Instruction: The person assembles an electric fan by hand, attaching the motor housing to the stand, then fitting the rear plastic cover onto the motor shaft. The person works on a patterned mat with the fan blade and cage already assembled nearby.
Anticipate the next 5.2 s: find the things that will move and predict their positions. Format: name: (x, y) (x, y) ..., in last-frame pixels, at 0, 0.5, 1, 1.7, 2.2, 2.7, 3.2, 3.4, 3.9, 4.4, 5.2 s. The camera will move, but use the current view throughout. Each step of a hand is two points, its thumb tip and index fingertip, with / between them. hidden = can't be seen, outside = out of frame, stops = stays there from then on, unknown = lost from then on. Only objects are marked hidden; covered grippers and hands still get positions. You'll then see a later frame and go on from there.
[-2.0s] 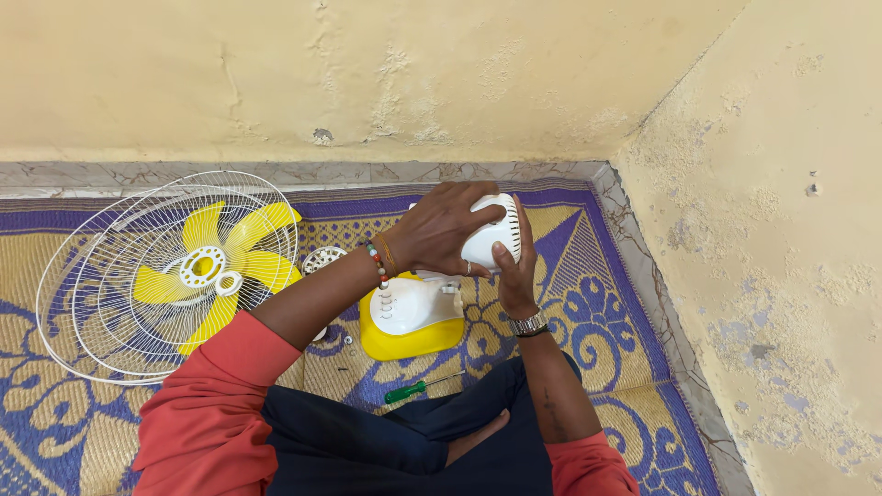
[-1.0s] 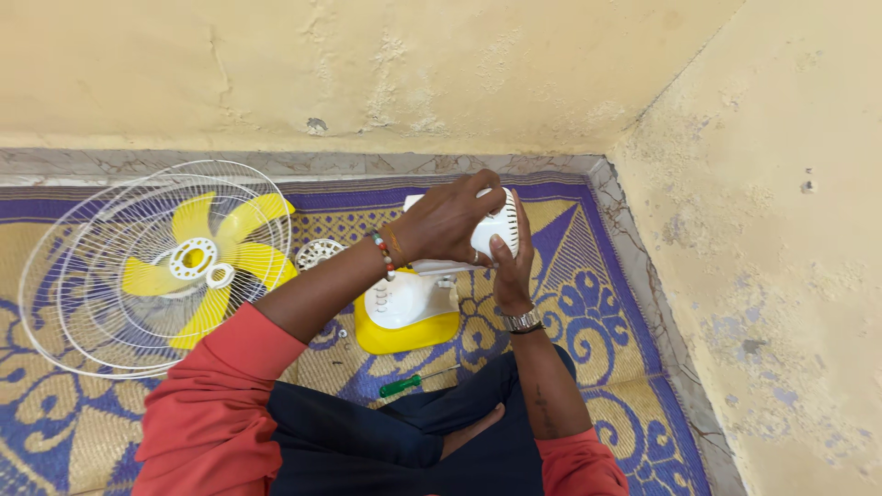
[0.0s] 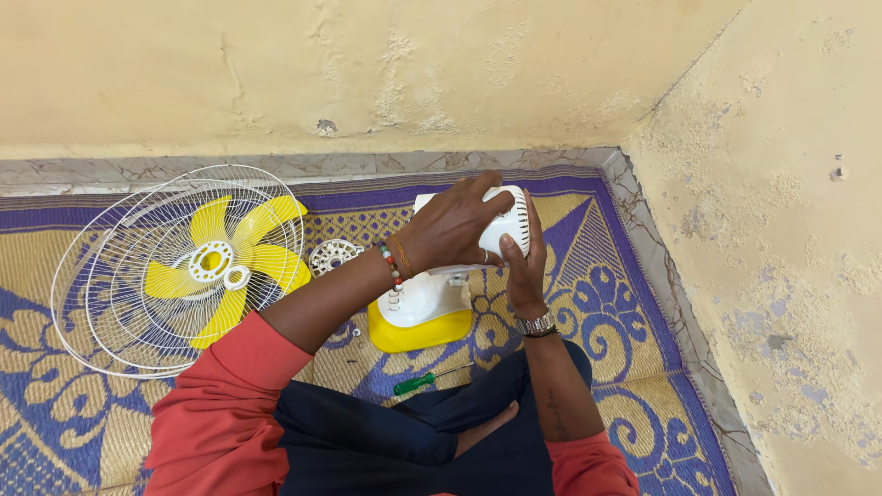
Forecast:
white fan body with motor housing and yellow base: (452, 270) (451, 273) (454, 272) (456, 266) (452, 267) (439, 274) (438, 273) (438, 274) (437, 275) (433, 274) (418, 271)
left hand: (497, 268)/(505, 204) (495, 267)/(504, 199) (489, 251)/(499, 212) (499, 217)/(489, 207) (468, 209)/(469, 182) (397, 272)/(393, 239) (385, 271)/(390, 255) (385, 272)/(390, 257) (387, 273)/(382, 240) (390, 258)/(388, 223) (412, 301)/(374, 203)
right hand: (505, 240)/(525, 195) (501, 241)/(521, 196) (501, 244)/(521, 197) (497, 243)/(515, 203) (499, 247)/(514, 211) (508, 260)/(503, 224) (509, 265)/(511, 230) (510, 264)/(511, 231) (509, 268)/(508, 235) (502, 271)/(505, 232) (485, 268)/(501, 224)

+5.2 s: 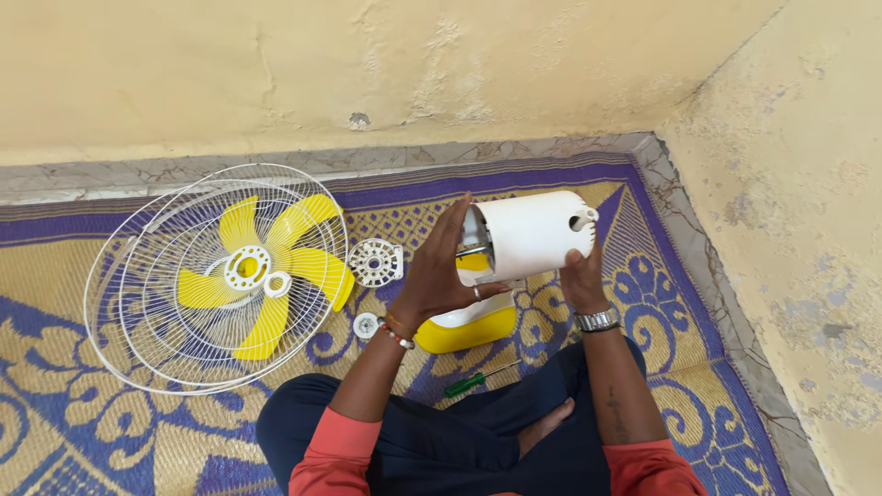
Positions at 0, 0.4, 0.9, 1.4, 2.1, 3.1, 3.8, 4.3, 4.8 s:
left hand: (512, 295)/(469, 197) (491, 270)/(480, 223) (476, 256)/(474, 240) (469, 252)/(468, 237) (468, 252)/(474, 237) (468, 244)/(476, 218) (467, 259)/(465, 233) (455, 261)/(457, 249) (455, 259)/(456, 247)
right hand: (573, 255)/(571, 205) (584, 269)/(571, 216) (561, 269)/(562, 224) (548, 270)/(556, 232) (551, 268)/(556, 224) (557, 268)/(560, 222) stops

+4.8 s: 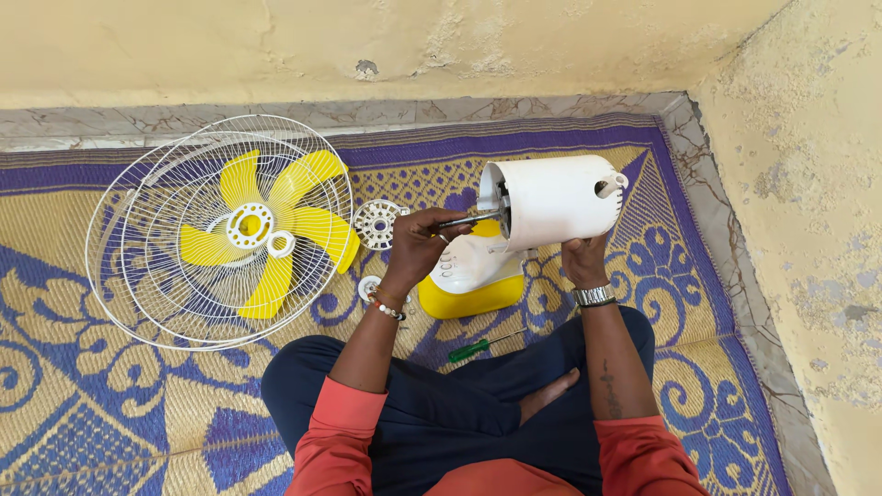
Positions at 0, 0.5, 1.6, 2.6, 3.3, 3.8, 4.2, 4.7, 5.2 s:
white fan body with motor housing and yellow base: (518, 231) (521, 232) (516, 223) (541, 236) (526, 218) (525, 225) (533, 228) (524, 230) (517, 214)
left hand: (464, 228)/(466, 216) (463, 230)/(463, 218) (415, 266)/(412, 275) (424, 283)/(420, 284) (422, 276)/(418, 276) (426, 272)/(419, 274) (424, 274)/(417, 275) (427, 264)/(415, 272) (434, 269)/(423, 276)
right hand: (574, 243)/(586, 189) (578, 246)/(588, 192) (551, 266)/(559, 236) (521, 286)/(534, 261) (499, 232)/(536, 223) (503, 232)/(532, 224) (509, 233)/(533, 223) (503, 246)/(502, 219) (497, 234)/(486, 210)

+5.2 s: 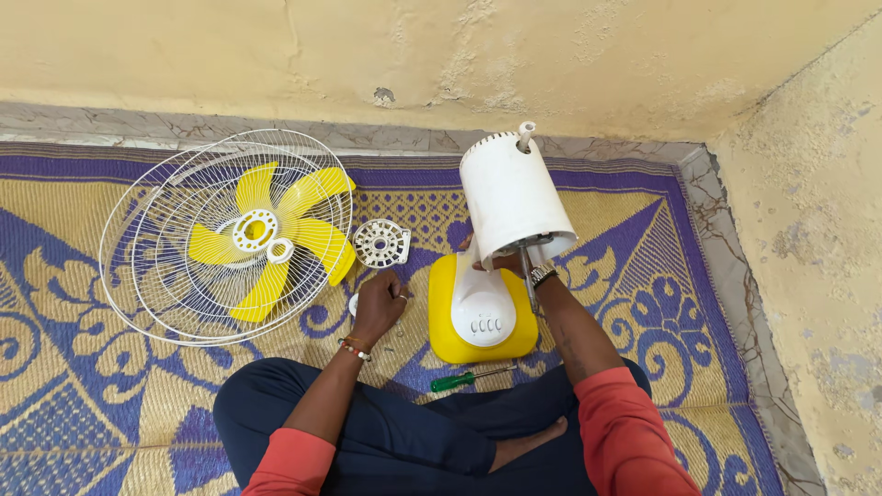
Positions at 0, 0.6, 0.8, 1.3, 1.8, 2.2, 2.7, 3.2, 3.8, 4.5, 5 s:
white fan body with motor housing and yellow base: (499, 245) (511, 258) (511, 252) (524, 248) (521, 247) (540, 242) (542, 272) (549, 282) (546, 285) stops
left hand: (407, 289)/(393, 295) (420, 278)/(404, 282) (460, 256)/(443, 230) (555, 284)/(555, 170) (554, 283)/(562, 182) (531, 264)/(501, 167) (453, 282)/(415, 240) (426, 300)/(414, 282) (429, 299)/(418, 293) (432, 291)/(427, 272) (433, 290)/(429, 268)
right hand: (473, 263)/(467, 238) (500, 249)/(493, 224) (493, 248)/(492, 223) (482, 237)/(490, 215) (475, 244)/(493, 229) (505, 252)/(520, 221) (522, 289)/(509, 259) (529, 309)/(508, 281) (527, 311)/(510, 283) (511, 302)/(508, 267) (553, 301)/(538, 308)

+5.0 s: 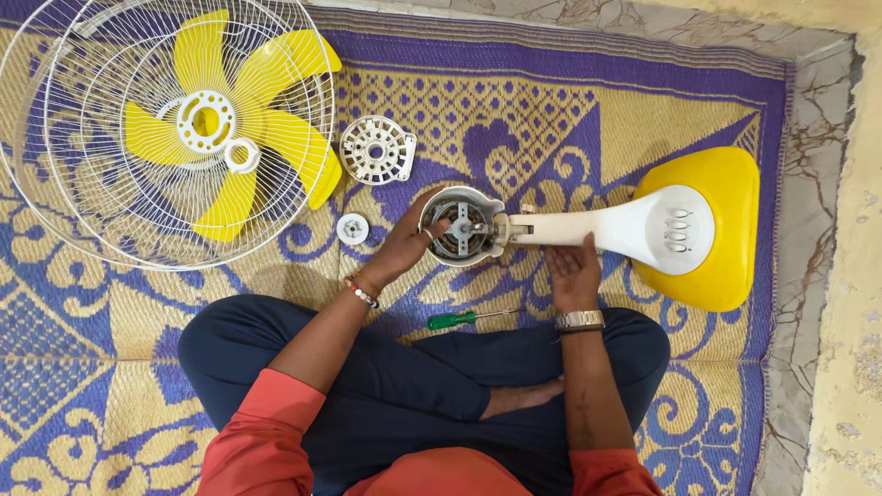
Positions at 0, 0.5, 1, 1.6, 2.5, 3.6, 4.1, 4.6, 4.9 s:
left hand: (448, 224)/(445, 189) (447, 223)/(446, 190) (443, 221)/(445, 193) (451, 249)/(442, 189) (468, 268)/(460, 191) (468, 267)/(450, 189) (465, 265)/(446, 187) stops
right hand: (591, 236)/(569, 237) (582, 227)/(572, 220) (580, 224)/(575, 220) (571, 225)/(575, 219) (570, 221)/(577, 216) (562, 222)/(567, 214) (562, 223)/(561, 214) stops

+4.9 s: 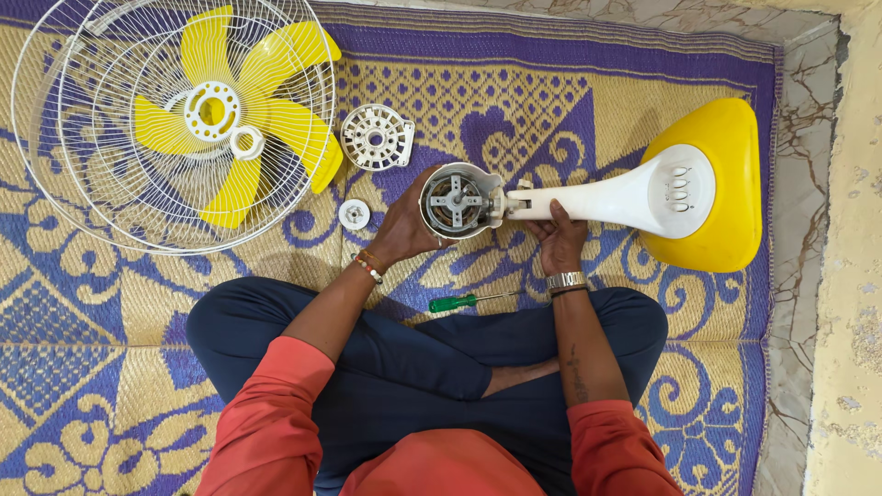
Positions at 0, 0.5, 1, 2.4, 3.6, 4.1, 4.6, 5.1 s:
left hand: (458, 243)/(443, 169) (457, 246)/(441, 170) (460, 245)/(439, 167) (461, 246)/(445, 170) (436, 205)/(437, 167) (440, 204)/(441, 168) (441, 204)/(440, 167) (419, 191)/(437, 166)

